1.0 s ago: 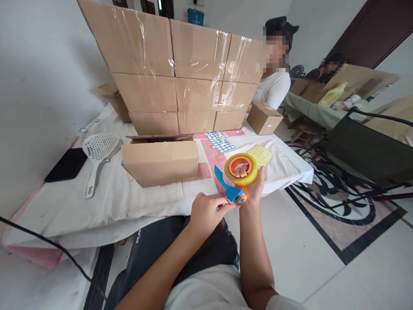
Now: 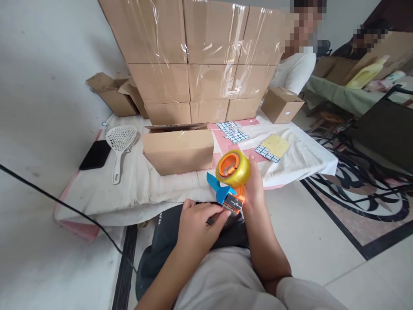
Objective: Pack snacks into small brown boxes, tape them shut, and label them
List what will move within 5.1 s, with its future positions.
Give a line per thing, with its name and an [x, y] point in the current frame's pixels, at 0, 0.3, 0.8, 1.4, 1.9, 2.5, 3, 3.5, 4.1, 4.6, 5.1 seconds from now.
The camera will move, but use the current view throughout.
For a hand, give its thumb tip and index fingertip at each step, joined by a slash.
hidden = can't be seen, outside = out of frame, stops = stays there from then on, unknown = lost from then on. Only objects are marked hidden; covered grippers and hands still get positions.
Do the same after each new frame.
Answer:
tape dispenser with yellowish roll: [230, 178] [247, 173] [244, 144] [239, 136] stops
strip of clear tape: hidden [212, 219] [209, 193] [201, 175] [186, 156] [179, 119] [169, 115] [176, 133] [178, 136] stops
left hand: [228, 212]/[227, 219] [214, 209]/[206, 226] [205, 201]/[207, 191] [199, 179]/[202, 174] [182, 165]/[184, 160] [154, 150]/[153, 146] [171, 147]/[170, 132] [168, 145]/[170, 133] [169, 145]/[170, 132] [168, 143]/[170, 132] [177, 151]/[174, 131]
right hand: [251, 154]/[235, 156] [273, 154]/[257, 153] [255, 125]/[248, 132] [221, 147]/[217, 145] [191, 157]/[183, 144] [191, 115]/[190, 102] [178, 111]/[181, 106] [182, 124]/[184, 119] [187, 127]/[185, 120] [188, 129]/[184, 120] [189, 131]/[183, 123]

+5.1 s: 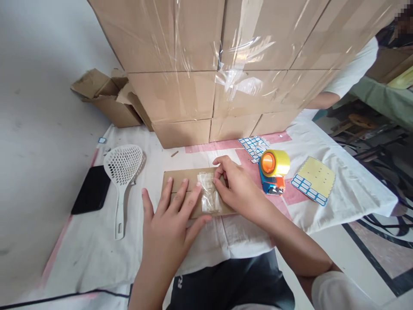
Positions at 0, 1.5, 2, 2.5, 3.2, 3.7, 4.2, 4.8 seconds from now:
small plain brown box: [200, 193] hidden hidden [200, 184] stops
yellow sheet of blue-edged labels: [314, 180] [318, 177] [322, 181] [330, 193] [365, 190] [360, 191] [345, 202] [339, 206]
strip of clear tape: [208, 195] [220, 186] stops
right hand: [219, 178]/[211, 167] [321, 188]/[333, 187] [328, 188]/[322, 184] [346, 199]/[333, 183] [333, 193]/[325, 187] [332, 191]/[322, 183] [339, 197]/[323, 188] [345, 213]/[327, 201]

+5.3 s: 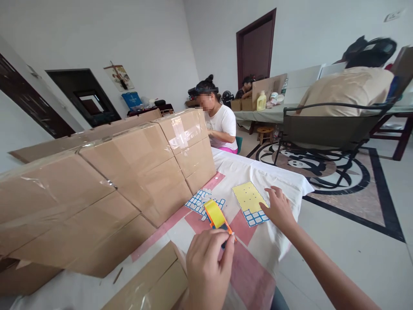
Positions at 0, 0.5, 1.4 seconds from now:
small blue-edged label sticker: [230, 234] [228, 253] [228, 292]
left hand: [227, 240]/[232, 244] [224, 259]/[230, 264] unknown
right hand: [261, 204]/[263, 193] [234, 259]/[226, 253] [241, 244]/[234, 240]

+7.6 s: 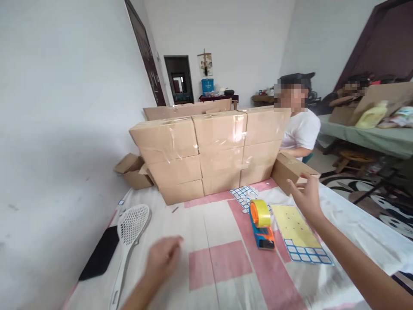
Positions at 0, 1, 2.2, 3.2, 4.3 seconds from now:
worn brown box covered in tape: [134, 171] [127, 171] [213, 286] [211, 271] [212, 245]
red snack packet: hidden hidden [219, 246] [214, 267] hidden
left hand: [180, 246]/[185, 241] [137, 174]/[138, 172] [162, 271]/[172, 276] [170, 296]/[173, 272] [180, 285]/[164, 259]

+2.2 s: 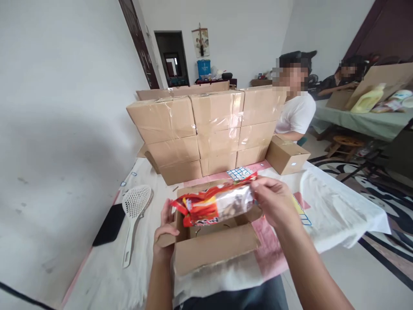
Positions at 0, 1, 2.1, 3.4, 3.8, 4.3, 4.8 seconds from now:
worn brown box covered in tape: [212, 234] [211, 232] [210, 216] [212, 227] [209, 227] [207, 228] [205, 228]
red snack packet: [216, 203] [212, 226] hidden hidden hidden hidden hidden
left hand: [167, 231]/[176, 236] [175, 252]/[176, 236] [183, 242]/[168, 225] [178, 241]/[177, 225] stops
right hand: [249, 184]/[250, 191] [255, 232]/[231, 215] [240, 204]/[237, 186] [243, 209]/[234, 199] [238, 204]/[227, 197] [235, 202]/[229, 208] [236, 200]/[230, 205]

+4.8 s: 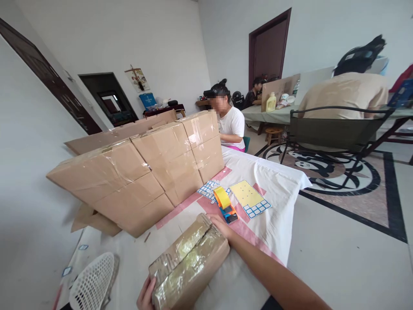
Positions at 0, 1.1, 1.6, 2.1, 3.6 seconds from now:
tape dispenser with yellowish roll: [224, 204] [220, 197] [229, 213] [242, 211] [246, 213]
right hand: [209, 217]/[207, 224] [215, 195]/[220, 187] [224, 215]/[222, 208] [247, 208]/[233, 203] [260, 195]/[248, 199]

